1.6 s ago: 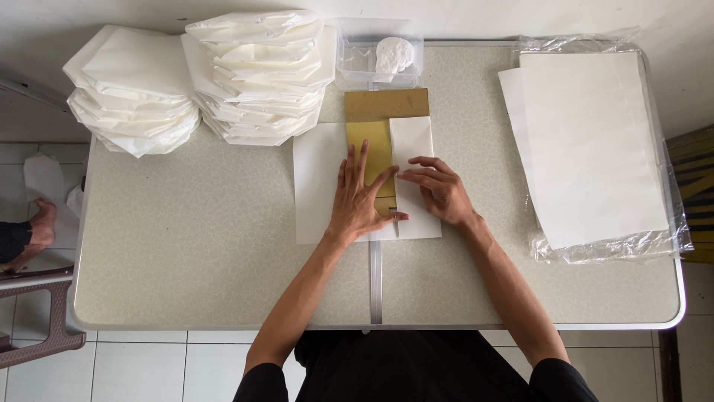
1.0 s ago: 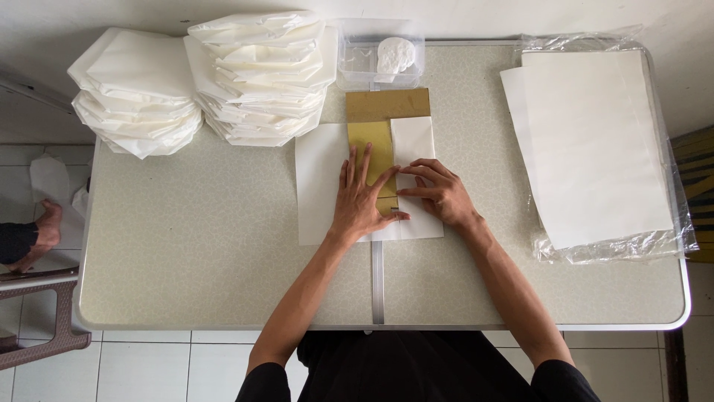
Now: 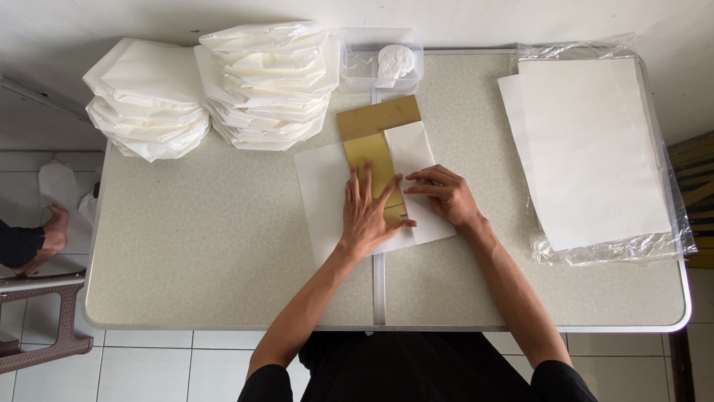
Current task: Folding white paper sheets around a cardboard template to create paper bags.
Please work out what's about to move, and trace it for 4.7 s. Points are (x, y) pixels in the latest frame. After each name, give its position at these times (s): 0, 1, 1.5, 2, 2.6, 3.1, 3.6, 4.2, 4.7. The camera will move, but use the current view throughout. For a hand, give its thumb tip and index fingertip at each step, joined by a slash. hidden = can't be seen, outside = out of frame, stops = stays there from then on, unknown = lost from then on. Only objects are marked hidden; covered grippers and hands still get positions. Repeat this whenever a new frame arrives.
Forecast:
white paper sheet: (376, 192) (370, 178) stops
left hand: (418, 228)/(400, 175) (407, 221)/(366, 151) (405, 216)/(370, 154) (382, 186)/(370, 153) (384, 189)/(374, 157) (383, 188)/(373, 158) (383, 189)/(373, 158) (384, 188)/(374, 157) (398, 196)/(382, 165)
right hand: (427, 182)/(406, 193) (431, 170)/(422, 149) (430, 165)/(425, 139) (405, 94)/(406, 72) (408, 146)/(400, 140) (418, 200)/(402, 195) (416, 198)/(401, 205) (427, 204)/(400, 204) (432, 212)/(404, 205)

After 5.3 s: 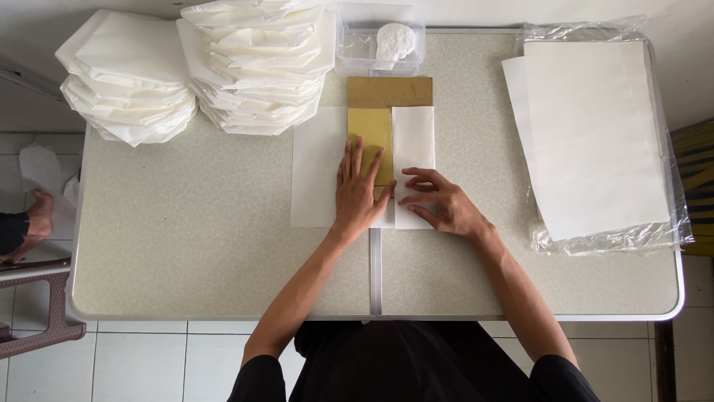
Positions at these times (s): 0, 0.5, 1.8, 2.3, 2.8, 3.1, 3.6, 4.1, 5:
white paper sheet: (365, 168) (365, 168) (365, 167) (366, 172) (369, 174) (366, 176) (373, 171) (369, 172) (387, 169)
left hand: (396, 182)/(383, 151) (389, 176)/(383, 151) (388, 177)/(384, 151) (388, 178)/(385, 152) (391, 179)/(379, 154) (328, 159)/(304, 139) (327, 178)/(313, 164) (328, 170)/(301, 135) (390, 187)/(385, 147)
right hand: (409, 210)/(401, 202) (406, 224)/(400, 224) (402, 242)/(396, 232) (401, 217)/(397, 210) (415, 226)/(401, 212) (429, 181)/(422, 156) (401, 178)/(401, 137) (400, 202)/(402, 142) (394, 216)/(395, 147)

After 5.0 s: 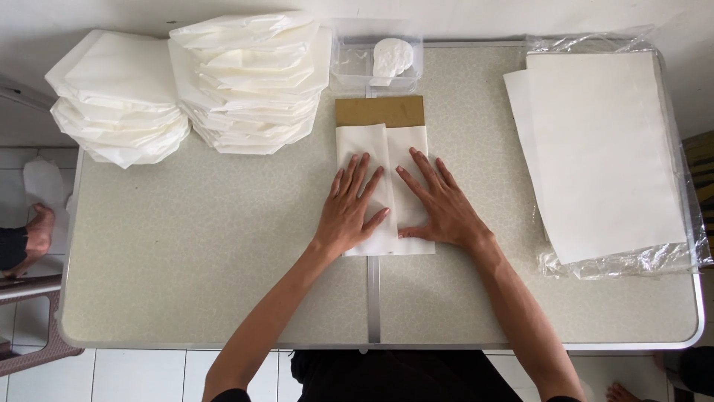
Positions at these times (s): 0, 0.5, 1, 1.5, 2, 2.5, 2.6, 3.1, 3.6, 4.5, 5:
left hand: (389, 209)/(383, 168) (388, 216)/(386, 172) (395, 227)/(386, 171) unknown
right hand: (393, 239)/(393, 168) (391, 238)/(393, 164) (393, 235)/(392, 166) (392, 209)/(393, 162) (393, 209)/(396, 159) (410, 190)/(402, 155) (410, 191)/(402, 155) (401, 203)/(402, 157) stops

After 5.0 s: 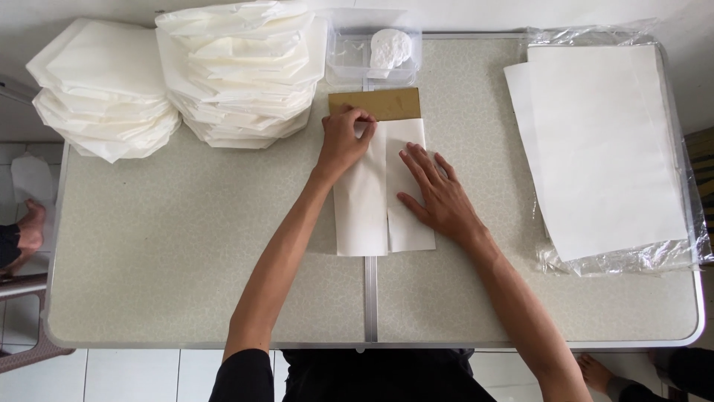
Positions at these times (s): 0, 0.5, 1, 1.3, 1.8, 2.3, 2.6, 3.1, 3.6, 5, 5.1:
left hand: (376, 126)/(374, 122) (374, 127)/(372, 124) (375, 127)/(373, 122) (387, 179)/(385, 153) (369, 246)/(364, 243) (376, 246)/(372, 244) (380, 254)/(386, 238) (379, 255)/(391, 244) (381, 259)/(391, 246) (374, 120)/(370, 118) (371, 122)/(369, 119)
right hand: (397, 195)/(398, 151) (398, 197)/(397, 153) (397, 197)/(397, 154) (393, 205)/(396, 156) (391, 239)/(390, 164) (391, 241)/(390, 165) (393, 238)/(391, 165) stops

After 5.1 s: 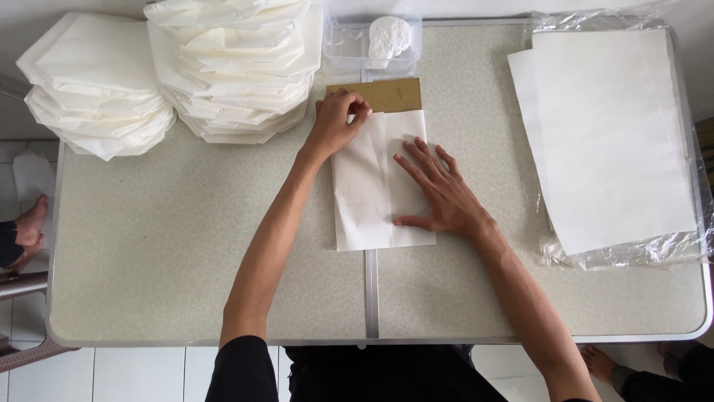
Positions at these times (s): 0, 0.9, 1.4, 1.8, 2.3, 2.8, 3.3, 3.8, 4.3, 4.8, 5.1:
left hand: (369, 113)/(367, 110) (370, 119)/(370, 110) (388, 173)/(380, 140) (386, 176)/(381, 140) (380, 136)/(381, 114) (380, 161)/(384, 126) (404, 251)/(391, 182) (378, 200)/(373, 199) (368, 203)/(359, 204) (371, 201)/(366, 201) (374, 235)/(348, 207)
right hand: (394, 229)/(393, 155) (395, 230)/(392, 156) (394, 228)/(391, 157) (394, 229)/(391, 158) (394, 229)/(391, 158) (392, 227)/(392, 156) (394, 221)/(393, 156) (409, 186)/(399, 149) (411, 188)/(408, 149) (416, 195)/(386, 168) (392, 253)/(375, 186)

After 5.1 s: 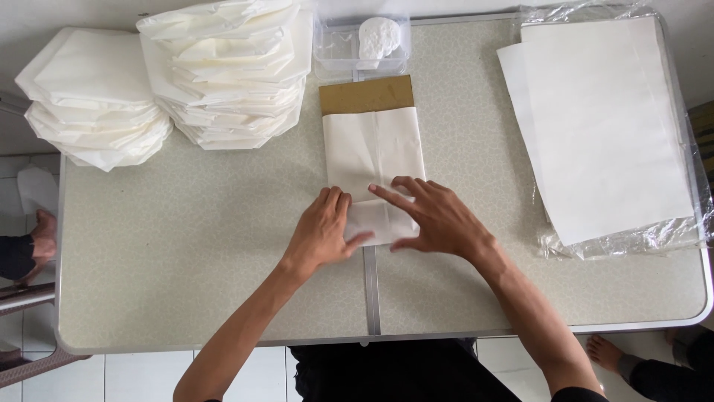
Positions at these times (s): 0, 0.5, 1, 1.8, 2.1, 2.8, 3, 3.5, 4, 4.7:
left hand: (373, 235)/(346, 207) (358, 247)/(345, 208) (358, 221)/(343, 212) (363, 224)/(368, 224) (360, 224)/(369, 226) (370, 232)/(367, 231) (370, 231)/(369, 228) (374, 235)/(372, 231) (387, 239)/(381, 239) (387, 239)/(381, 240)
right hand: (391, 252)/(371, 186) (409, 238)/(371, 188) (390, 246)/(369, 187) (387, 256)/(368, 186) (384, 257)/(368, 187) (385, 259)/(367, 187) (384, 249)/(369, 186) (390, 241)/(369, 186) (396, 243)/(371, 187) (395, 246)/(372, 187)

